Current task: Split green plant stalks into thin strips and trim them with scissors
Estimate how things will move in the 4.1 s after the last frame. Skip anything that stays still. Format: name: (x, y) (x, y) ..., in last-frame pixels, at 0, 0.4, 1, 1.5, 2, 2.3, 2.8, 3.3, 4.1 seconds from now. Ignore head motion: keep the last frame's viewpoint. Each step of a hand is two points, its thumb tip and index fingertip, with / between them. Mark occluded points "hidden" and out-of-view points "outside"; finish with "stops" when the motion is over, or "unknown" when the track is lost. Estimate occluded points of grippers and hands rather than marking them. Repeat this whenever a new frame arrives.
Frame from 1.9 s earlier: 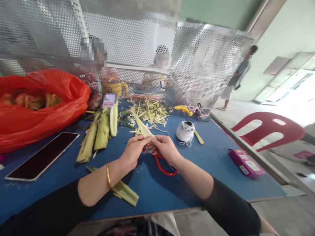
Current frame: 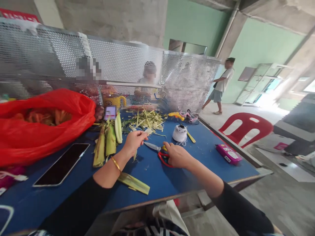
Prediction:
scissors with red and yellow handles: (160, 152) (170, 149) (159, 150) (164, 145) stops
pale green tapered husk strip: (145, 134) (142, 134) (143, 140) (139, 145) (148, 134) (151, 126) (141, 131) (145, 130) (148, 131)
left hand: (150, 133)/(147, 138) (145, 132)/(145, 136) (152, 135)/(149, 140) (149, 134)/(149, 134) (149, 136)/(147, 134) (134, 124)/(128, 120) (149, 136)/(150, 138) (150, 140)/(150, 139) (155, 140)/(150, 140)
right hand: (170, 159)/(163, 147) (169, 155)/(168, 147) (157, 152)/(157, 149) (165, 149)/(167, 146) (148, 136)/(151, 138) (155, 128)/(159, 131) (150, 136)/(153, 140) (147, 138)/(152, 142) (147, 140)/(152, 142)

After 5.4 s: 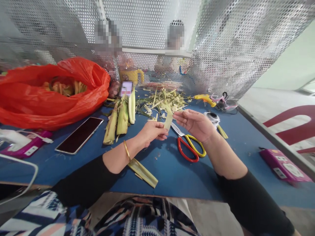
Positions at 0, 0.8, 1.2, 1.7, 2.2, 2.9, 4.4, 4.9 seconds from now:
pale green tapered husk strip: (168, 120) (167, 121) (170, 117) (172, 121) (174, 118) (165, 117) (169, 116) (165, 113)
left hand: (169, 132)/(167, 132) (169, 132)/(167, 132) (168, 130)/(169, 130) (172, 132)/(170, 127) (175, 131)/(173, 126) (167, 125)/(169, 121) (175, 126)/(166, 125) (168, 123)/(164, 123)
right hand: (182, 114)/(185, 115) (195, 111)/(194, 113) (166, 122)/(171, 127) (167, 122)/(172, 127) (169, 120)/(174, 128) (166, 126)/(164, 126) (166, 126)/(170, 122) (168, 122)/(172, 118)

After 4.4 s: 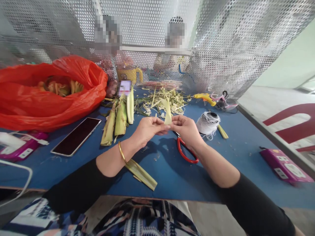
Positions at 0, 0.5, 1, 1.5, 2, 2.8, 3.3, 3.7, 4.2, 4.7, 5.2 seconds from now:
pale green tapered husk strip: (168, 116) (164, 113) (161, 112) (166, 113) (163, 114) (166, 115) stops
left hand: (175, 127)/(165, 126) (168, 123)/(163, 123) (165, 123)/(163, 124) (168, 120)/(166, 125) (166, 123)/(166, 125) stops

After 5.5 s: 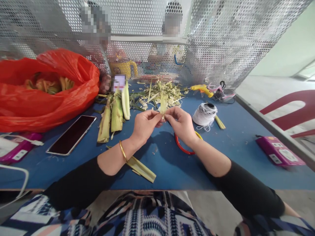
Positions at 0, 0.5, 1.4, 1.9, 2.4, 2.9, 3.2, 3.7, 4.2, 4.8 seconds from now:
pale green tapered husk strip: (163, 108) (162, 109) (161, 110) (163, 110) (161, 111) (162, 110) (166, 111) (161, 110) (168, 112) (166, 110)

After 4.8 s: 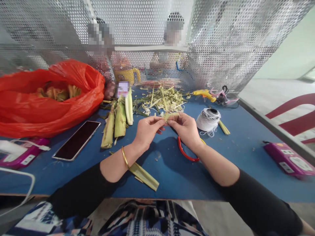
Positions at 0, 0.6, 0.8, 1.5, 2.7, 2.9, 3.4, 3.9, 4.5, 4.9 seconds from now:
scissors with red and yellow handles: (184, 146) (184, 146) (184, 146) (183, 137) (185, 141) (185, 140) (183, 143) stops
pale green tapered husk strip: (168, 116) (165, 117) (161, 120) (154, 115) (165, 118) (166, 118) (162, 119) (163, 117) (164, 119) (164, 120)
left hand: (168, 120)/(166, 121) (167, 116)/(164, 122) (168, 121)/(164, 121) (158, 115)/(157, 115) (163, 120)/(160, 118) (163, 121)/(161, 119) (164, 122)/(161, 120) (160, 119)/(159, 117) (163, 121)/(161, 120) (163, 120)/(161, 120)
right hand: (167, 121)/(169, 122) (168, 120)/(168, 122) (168, 121)/(168, 124) (192, 146)/(186, 132) (178, 149)/(179, 138) (178, 148)/(177, 138) (177, 148)/(178, 141) (177, 150)/(179, 135) (176, 148)/(176, 136) (177, 147)/(177, 139)

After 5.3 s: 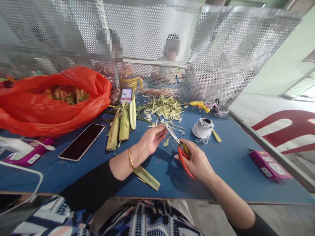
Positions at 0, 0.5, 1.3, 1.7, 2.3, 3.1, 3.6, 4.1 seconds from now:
scissors with red and yellow handles: (181, 146) (181, 147) (181, 133) (182, 135) (183, 135) (188, 141) (188, 143) (188, 144)
pale green tapered husk strip: (165, 126) (165, 126) (172, 136) (172, 137) (175, 135) (169, 126) (169, 129) (169, 130)
left hand: (164, 127)/(163, 126) (164, 127)/(164, 127) (172, 135)/(169, 130) (172, 138)/(170, 132) (177, 135)/(172, 134) (173, 129)/(169, 127) (175, 131)/(169, 129) (175, 131)/(168, 129)
right hand: (176, 153)/(177, 142) (176, 152)/(175, 145) (171, 139)/(176, 131) (172, 140)/(176, 133) (171, 138)/(177, 131) (181, 151)/(181, 137) (182, 150)/(180, 140) (182, 150)/(180, 144)

